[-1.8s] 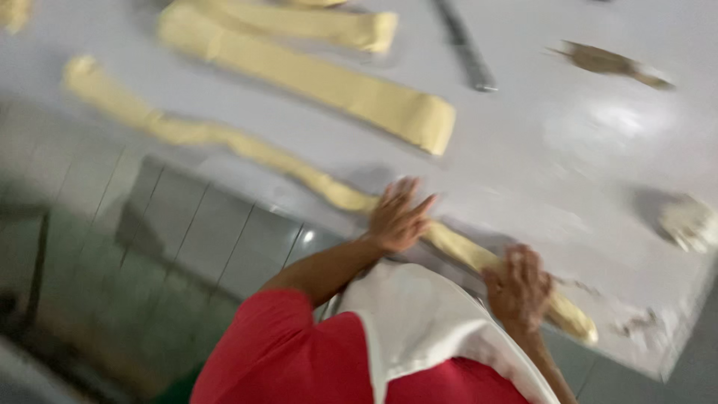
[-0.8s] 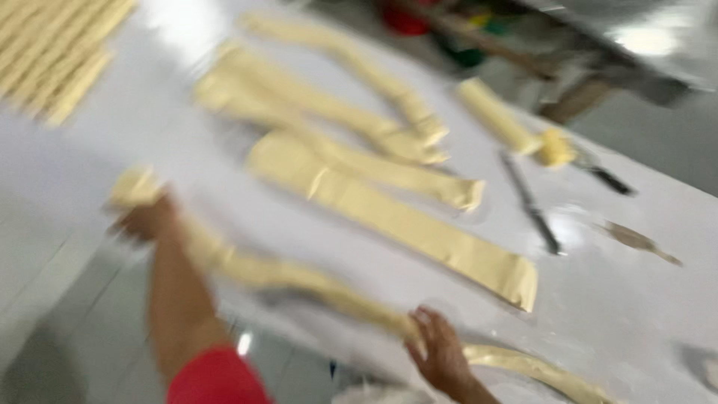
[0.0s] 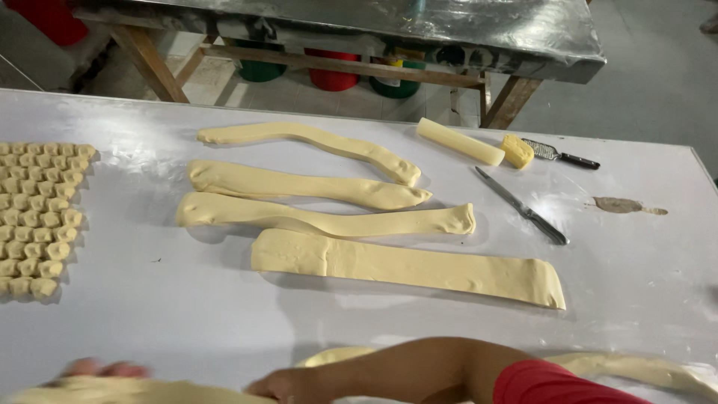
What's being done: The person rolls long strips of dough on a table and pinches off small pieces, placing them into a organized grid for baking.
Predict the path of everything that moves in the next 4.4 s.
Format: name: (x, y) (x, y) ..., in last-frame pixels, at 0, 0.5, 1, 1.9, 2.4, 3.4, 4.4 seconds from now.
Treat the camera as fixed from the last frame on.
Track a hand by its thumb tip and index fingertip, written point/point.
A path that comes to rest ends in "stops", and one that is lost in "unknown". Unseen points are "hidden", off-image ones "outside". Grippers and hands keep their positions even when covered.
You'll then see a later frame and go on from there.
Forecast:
long dough rope: (331, 358) (367, 361) (397, 374) (398, 384) (362, 370) (537, 381) outside
left hand: (248, 314)/(223, 320) (373, 369)/(358, 340) (373, 377)/(361, 363) (256, 328)/(229, 339) outside/(420, 378) (533, 402)/(510, 366) outside
right hand: outside/(236, 383) (392, 392)/(385, 342) (462, 394)/(461, 374) outside/(553, 399) outside/(549, 384) outside outside

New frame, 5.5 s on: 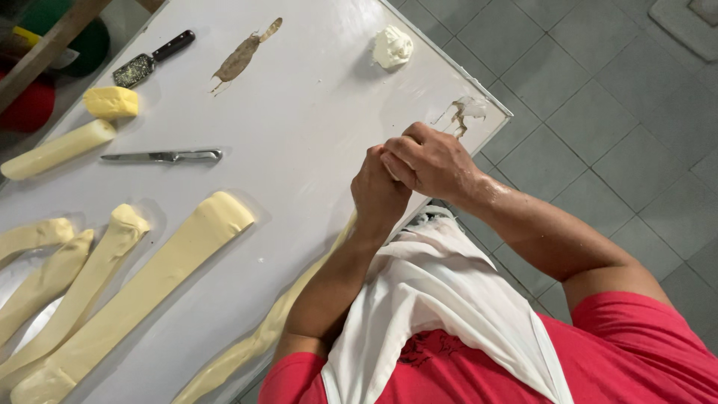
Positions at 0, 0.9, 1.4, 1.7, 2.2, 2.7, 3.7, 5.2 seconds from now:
long dough rope: (275, 320) (284, 301) (273, 315) (269, 320) (274, 320) (274, 307) (274, 317) (291, 331)
small dough piece: hidden (400, 122) (417, 87) (435, 78) stops
small dough piece: hidden hidden hidden hidden hidden (392, 137) (462, 97) (462, 97)
left hand: (409, 161)/(390, 148) (398, 174)/(394, 173) (396, 196)/(389, 199) (406, 183)/(355, 144) (406, 191)/(373, 162) (415, 213)/(419, 205) (399, 200)/(377, 184) (410, 215)/(392, 200)
right hand: (383, 161)/(390, 150) (380, 125)/(399, 116) (417, 100)/(413, 89) (396, 159)/(394, 147) (376, 171)/(385, 162) (385, 135)/(399, 133) (371, 190)/(380, 177) (388, 211)/(396, 194)

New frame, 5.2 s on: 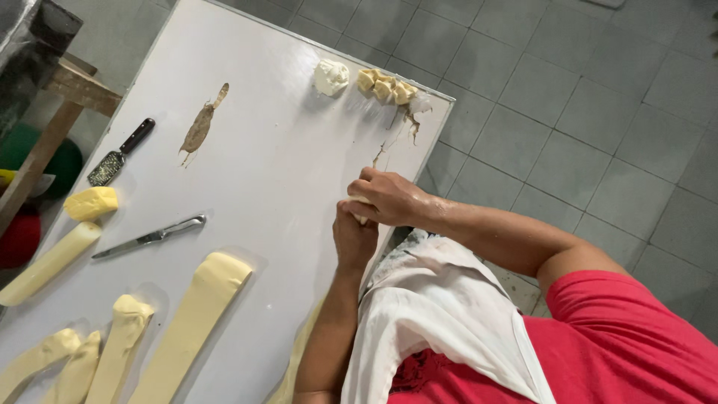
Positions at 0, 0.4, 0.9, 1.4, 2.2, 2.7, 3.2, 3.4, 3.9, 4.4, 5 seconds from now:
long dough rope: (298, 353) (283, 396) (345, 300) (287, 344) (295, 340) (293, 348) (297, 347) (291, 363) (277, 398) (297, 357) (285, 385)
small dough piece: (368, 81) (368, 81) (368, 81) (368, 81) (368, 81) (336, 69) stops
small dough piece: (385, 88) (385, 88) (385, 88) (385, 88) (375, 78) (367, 77) (359, 75) stops
small dough piece: hidden (359, 199) (417, 107) (425, 103) (410, 87) stops
small dough piece: hidden hidden hidden hidden hidden hidden hidden hidden (347, 179) (361, 101) (359, 77)
left hand: (378, 208)/(357, 201) (378, 202)/(369, 199) (357, 216)/(352, 216) (353, 212)/(349, 214) (359, 207)/(355, 213) (349, 210)/(314, 198) (358, 213)/(341, 206) (357, 211)/(334, 202) (355, 208)/(350, 206) (366, 224)/(345, 211) (357, 207)/(329, 198)
right hand: (351, 210)/(354, 193) (353, 189)/(365, 189) (420, 118)/(419, 114) (429, 125)/(433, 99) (375, 98)/(379, 71) (343, 89)/(337, 67) (327, 213)/(319, 193) (323, 211)/(327, 199) (324, 174)/(338, 171) (352, 118)/(346, 100) (325, 205)/(329, 194)

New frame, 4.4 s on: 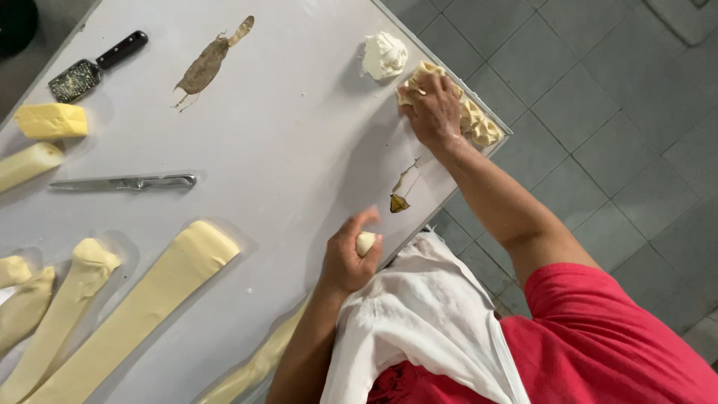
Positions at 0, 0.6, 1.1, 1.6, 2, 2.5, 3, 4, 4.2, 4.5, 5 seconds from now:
long dough rope: (267, 353) (243, 375) (262, 354) (251, 372) (240, 377) (229, 387) (260, 354) (279, 332) (275, 333) (274, 334) (268, 338)
small dough piece: (427, 73) (427, 73) (427, 73) (427, 73) (427, 73) (427, 73) (427, 73) (470, 35) (477, 40) (475, 37) (471, 31)
small dough piece: (437, 79) (437, 79) (437, 79) (437, 79) (437, 79) (437, 79) (437, 79) (476, 61) (485, 57) (485, 54) (486, 49)
small dough piece: (408, 92) (417, 66) (417, 66) (417, 66) (417, 66) (417, 66) (417, 66) (417, 66) (417, 66) (430, 61) (438, 57)
small dough piece: hidden hidden (380, 139) (405, 83) (405, 83) (405, 83) (405, 83) (405, 83) (405, 83) (405, 83) (415, 77)
small dough piece: hidden hidden hidden hidden hidden (362, 157) (400, 99) stops
left hand: (380, 236)/(363, 215) (374, 211)/(349, 192) (400, 226)/(395, 216) (379, 220)/(336, 183) (364, 215)/(342, 200) (383, 219)/(382, 213) (380, 221)/(374, 222) (383, 211)/(378, 213) (381, 207)/(376, 211) (380, 206)/(375, 208) (377, 204)/(371, 206)
right hand: (399, 112)/(400, 90) (346, 203)/(353, 192) (365, 139)/(381, 134) (371, 170)/(370, 149) (334, 213)/(338, 194) (350, 150)/(367, 148) (398, 112)/(409, 96) (451, 78)/(441, 44) (456, 77)/(451, 55) (431, 82)/(419, 55) (417, 99)/(404, 72)

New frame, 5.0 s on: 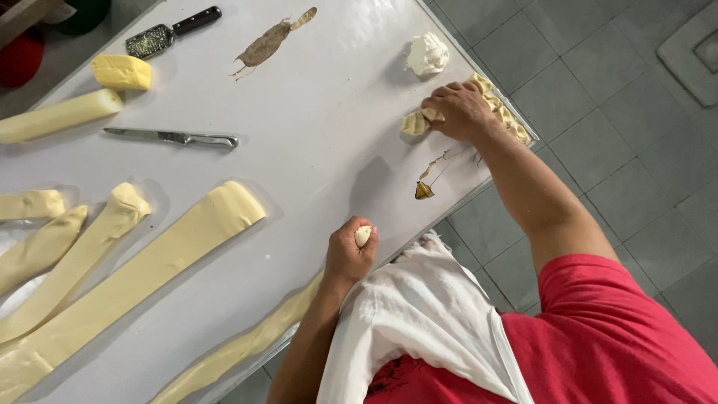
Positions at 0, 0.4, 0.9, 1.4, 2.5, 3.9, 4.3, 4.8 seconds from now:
long dough rope: (252, 340) (256, 338) (243, 348) (244, 342) (235, 344) (302, 317) (227, 360) (218, 373)
small dough piece: hidden hidden hidden hidden hidden (467, 139) (493, 128) (493, 128)
left hand: (376, 228)/(370, 230) (376, 229)/(372, 230) (386, 247)/(356, 201) (376, 229)/(352, 205) (366, 250)/(343, 205) (342, 246)/(340, 250) (363, 265)/(337, 216) (350, 239)/(341, 225)
right hand: (430, 134)/(421, 108) (420, 143)/(410, 115) (362, 234)/(356, 226) (341, 217)/(356, 215) (416, 171)/(423, 151) (458, 148)/(464, 133) (340, 260)/(342, 244) (322, 227)/(340, 228)

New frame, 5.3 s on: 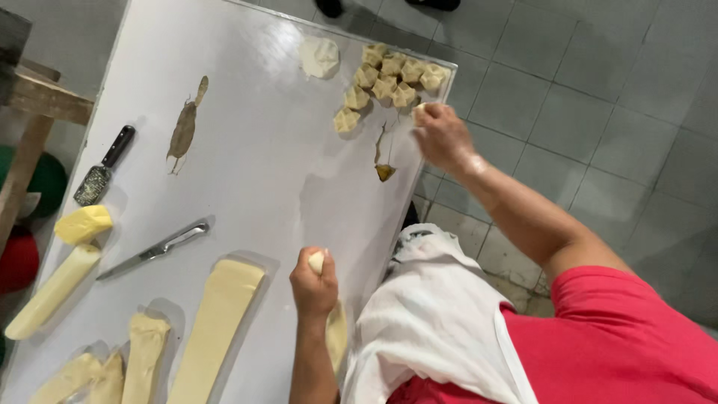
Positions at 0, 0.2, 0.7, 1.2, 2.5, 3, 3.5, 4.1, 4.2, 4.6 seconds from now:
long dough rope: (335, 334) (342, 324) (300, 381) (291, 400) (348, 320) outside (278, 402) (318, 387) (346, 331) (342, 342)
small dough piece: (420, 112) (429, 99) (420, 85) stops
small dough piece: hidden hidden hidden (296, 252) (370, 91) stops
small dough piece: hidden hidden hidden hidden hidden (299, 257) (378, 120) (392, 91) stops
left hand: (331, 252)/(329, 256) (340, 246)/(338, 250) (366, 254)/(330, 233) (326, 240)/(316, 236) (336, 274)/(324, 260) (334, 250)/(327, 250) (305, 265)/(306, 268) (334, 286)/(312, 270) (322, 279)/(309, 267) (324, 268)/(320, 265)
right hand: (409, 134)/(413, 119) (431, 113)/(428, 100) (336, 257)/(333, 251) (295, 246)/(308, 238) (299, 277)/(301, 266) (301, 245)/(314, 240) (385, 125)/(384, 113) (306, 281)/(299, 270) (297, 287)/(291, 268) (297, 281)/(301, 271)

